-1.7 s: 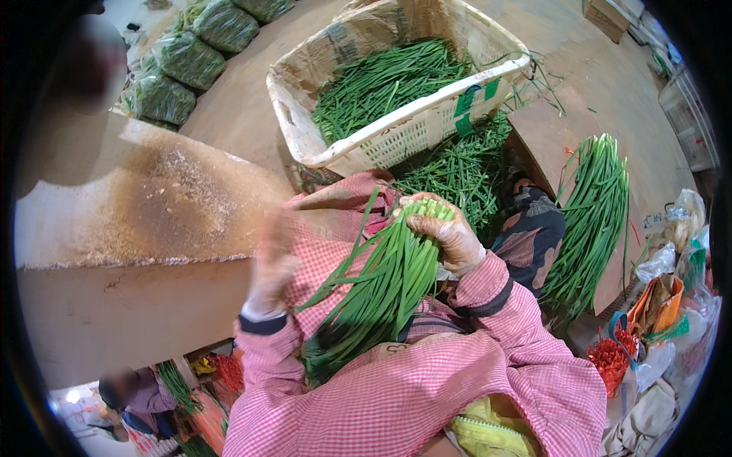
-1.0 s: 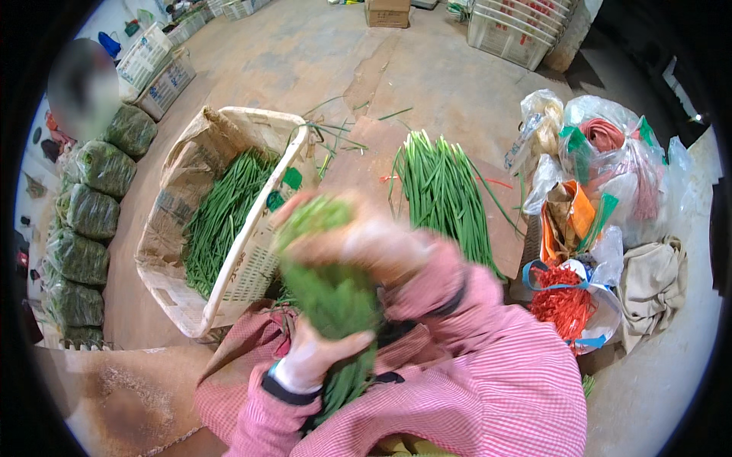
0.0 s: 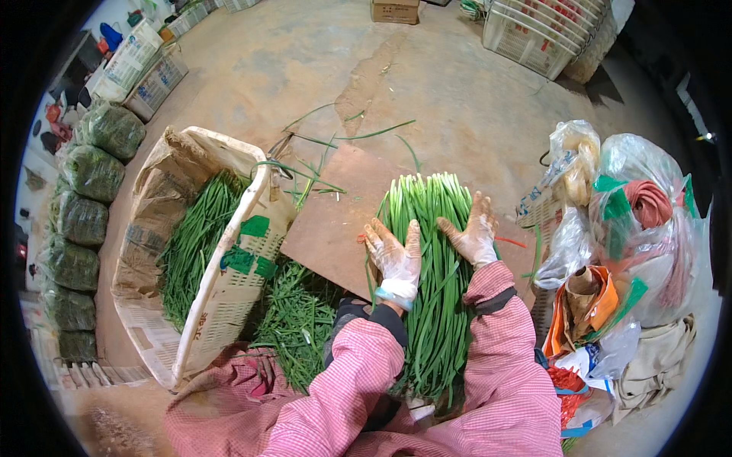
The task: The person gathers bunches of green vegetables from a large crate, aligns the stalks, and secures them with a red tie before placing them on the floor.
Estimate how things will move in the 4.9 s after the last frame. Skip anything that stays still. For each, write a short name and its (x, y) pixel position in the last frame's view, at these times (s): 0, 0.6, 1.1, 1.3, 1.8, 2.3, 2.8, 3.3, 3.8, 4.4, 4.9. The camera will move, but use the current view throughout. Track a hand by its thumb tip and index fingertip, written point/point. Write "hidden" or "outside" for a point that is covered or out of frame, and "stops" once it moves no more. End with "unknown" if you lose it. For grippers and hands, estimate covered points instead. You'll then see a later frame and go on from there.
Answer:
large bundle of green chives: (429, 274) (426, 267) (432, 202) stops
small handful of green chives: hidden hidden hidden hidden hidden (219, 216) (239, 238) (221, 241) (223, 241) (109, 237) (204, 435)
left hand: (414, 227)/(371, 223) (444, 238)/(402, 227) (185, 238)/(183, 228) (204, 260)/(198, 262) (230, 257)/(224, 236) (217, 234)/(206, 213) (245, 263)/(236, 240) (216, 216)/(223, 194) (215, 213)/(216, 207) (132, 250)/(101, 186) outside/(224, 419)
right hand: (433, 224)/(478, 196) (433, 222)/(458, 206) (303, 167)/(310, 136) (241, 166)/(242, 159) (240, 182)/(257, 179) (251, 195)/(262, 190) (242, 199)/(258, 195) (225, 208)/(222, 200) (222, 202)/(228, 201) (91, 156)/(99, 152) (190, 408)/(146, 353)

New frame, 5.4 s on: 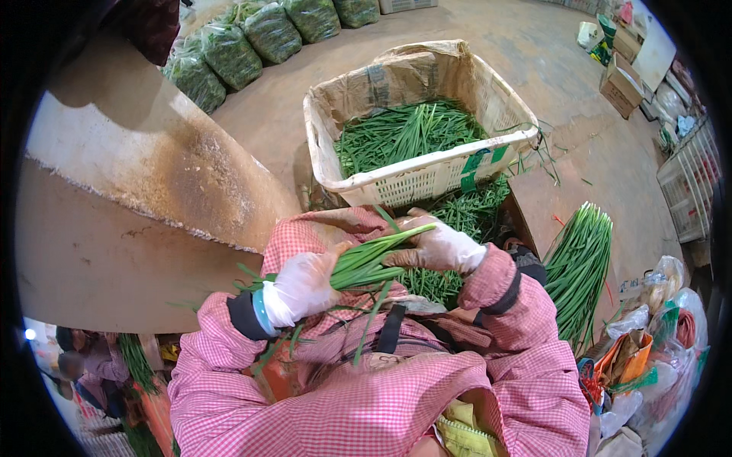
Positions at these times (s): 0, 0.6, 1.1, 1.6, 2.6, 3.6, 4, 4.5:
small handful of green chives: (349, 268) (364, 302) (367, 300) (356, 299) (354, 291) (376, 302) (367, 283) (428, 236)
left hand: (351, 293)/(350, 255) (370, 335)/(383, 304) (368, 332)/(376, 305) (365, 307)/(357, 271) (356, 331)/(366, 315) (412, 291)/(419, 260) (400, 236)/(406, 220) (372, 158)/(349, 120)
right hand: (390, 262)/(382, 236) (409, 279)/(402, 270) (430, 256)/(426, 246) (398, 280)/(387, 269) (438, 232)/(431, 234) (401, 250)/(398, 218) (396, 210)/(415, 160) (403, 223)/(413, 200)

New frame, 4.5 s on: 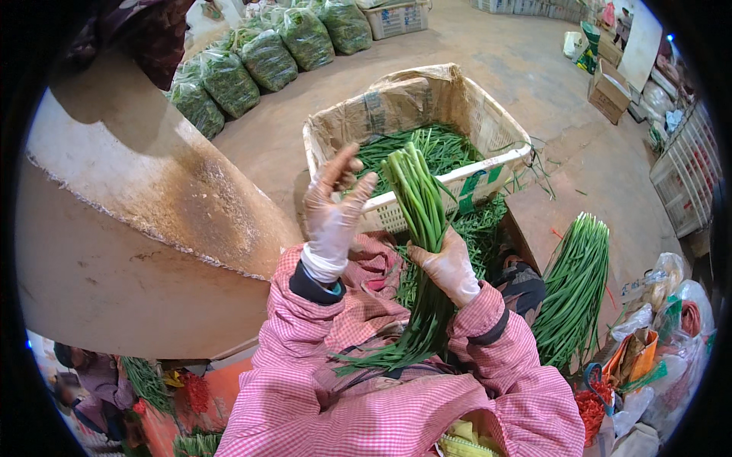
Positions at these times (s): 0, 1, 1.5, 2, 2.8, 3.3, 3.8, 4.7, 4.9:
small handful of green chives: (432, 257) (443, 256) (429, 256) (421, 261) (615, 302) hidden hidden hidden hidden
red plastic tie: (557, 233) (557, 233) (557, 233) (557, 233) (557, 233) (557, 233) (610, 271) stops
left hand: (378, 185)/(355, 148) (390, 195)/(387, 186) (421, 205)/(428, 183) (434, 213)/(432, 188) (598, 236)/(569, 223) (587, 270)/(558, 233) (587, 272)/(562, 232) (583, 273)/(560, 238) (582, 273)/(558, 237)
right hand: (408, 246)/(417, 224) (427, 259)/(437, 232) (418, 265)/(435, 225) (541, 160)/(534, 155) (619, 276)/(628, 270) (562, 271)/(577, 270) (595, 292)/(591, 302) (602, 277)/(599, 282) (600, 277)/(600, 283)

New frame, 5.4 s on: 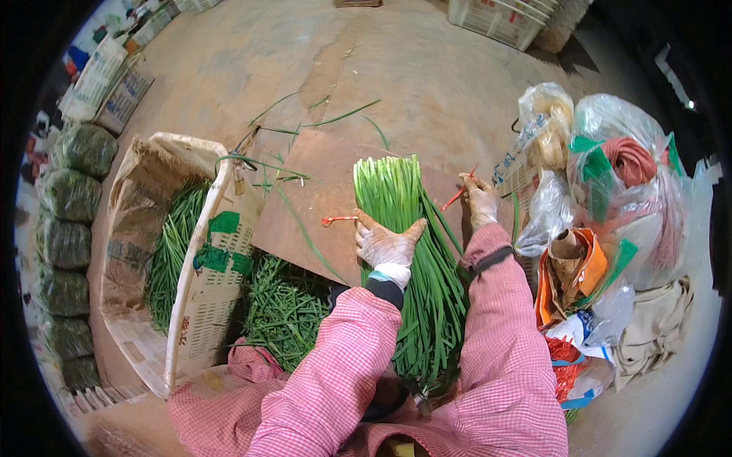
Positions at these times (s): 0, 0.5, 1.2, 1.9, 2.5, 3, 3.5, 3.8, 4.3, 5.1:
large bundle of green chives: (414, 263) (413, 266) (402, 262) (402, 262) (402, 262) (396, 264) (407, 265) (417, 262) (408, 272) (431, 246)
red plastic tie: (448, 202) (335, 221) (344, 212) (346, 212) (343, 210) (367, 231) (398, 224) (406, 219) (383, 233) (343, 253)
left hand: (424, 224)/(356, 213) (407, 234)/(367, 212) (358, 205)/(359, 205) (371, 216)/(369, 212) (366, 215)/(367, 213) (416, 223)/(414, 221) (392, 198)/(355, 184) (413, 302)/(394, 263) (381, 207)/(368, 206) (404, 251)/(447, 246)
right hand: (466, 178)/(463, 178) (385, 216)/(380, 212) (380, 214)/(381, 208) (377, 214)/(378, 210) (386, 218)/(387, 197) (419, 249)/(429, 221) (436, 215)/(426, 212) (448, 210)/(435, 211) (425, 216)/(415, 218) (387, 218)/(393, 221)

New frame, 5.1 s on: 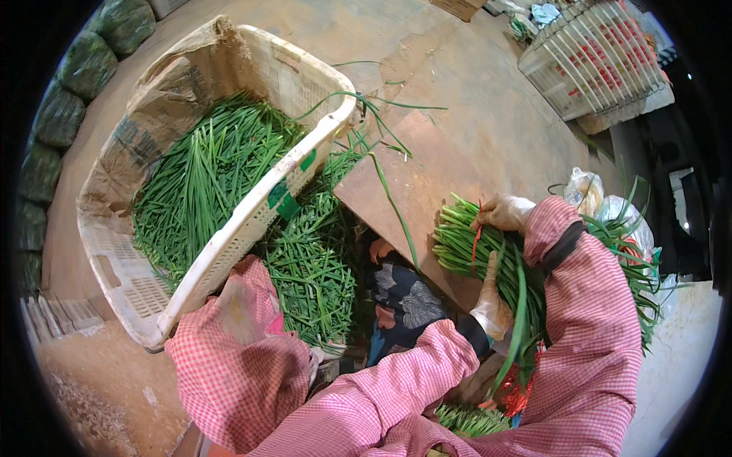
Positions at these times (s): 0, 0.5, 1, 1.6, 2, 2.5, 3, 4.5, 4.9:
large bundle of green chives: (520, 257) (498, 218) (468, 200) (459, 206) (459, 209) (453, 197) (460, 207) (464, 212) (456, 252)
red plastic tie: (476, 242) (459, 203) (425, 203) (430, 223) (423, 199) (421, 203) (419, 207) (404, 222) (381, 244)
left hand: (490, 253)/(522, 260) (488, 226)/(514, 227) (417, 233)/(420, 158) (404, 238)/(392, 179) (402, 235)/(397, 200) (392, 210)/(388, 191) (402, 242)/(399, 201) (401, 243)/(392, 206) (392, 289)/(386, 294)
right hand: (476, 222)/(473, 225) (459, 182)/(452, 190) (424, 240)/(427, 230) (437, 249)/(429, 255) (437, 137)/(429, 147) (439, 152)/(434, 170) (430, 128)/(427, 122) (549, 214)/(553, 207) (420, 294)/(410, 265)

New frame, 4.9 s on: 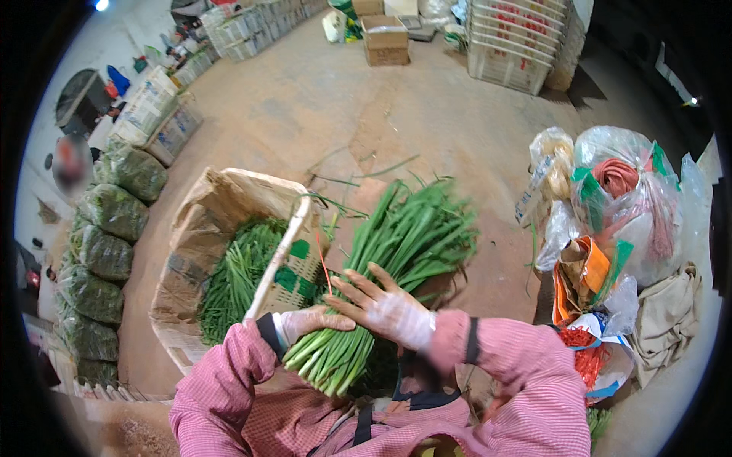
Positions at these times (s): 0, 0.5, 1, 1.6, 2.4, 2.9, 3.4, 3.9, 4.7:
large bundle of green chives: (383, 274) (307, 349) (380, 370) (387, 346) (604, 451) outside outside outside (551, 448)
red plastic tie: (332, 288) (276, 365) (361, 401) (407, 345) outside outside (552, 456) (540, 453) (540, 453)
left hand: (343, 316)/(350, 323) (272, 376)/(307, 330) (332, 387)/(355, 384) (346, 349)/(385, 334) (516, 454)/(538, 387) (443, 391)/(451, 368) (431, 400)/(437, 376) (431, 405)/(436, 380) (394, 400)/(397, 373)
right hand: (368, 315)/(334, 293) (270, 347)/(289, 248) (407, 262)/(408, 220) (460, 325)/(467, 281) outside outside outside/(531, 449) (496, 451)/(527, 449) (611, 359)/(620, 345)

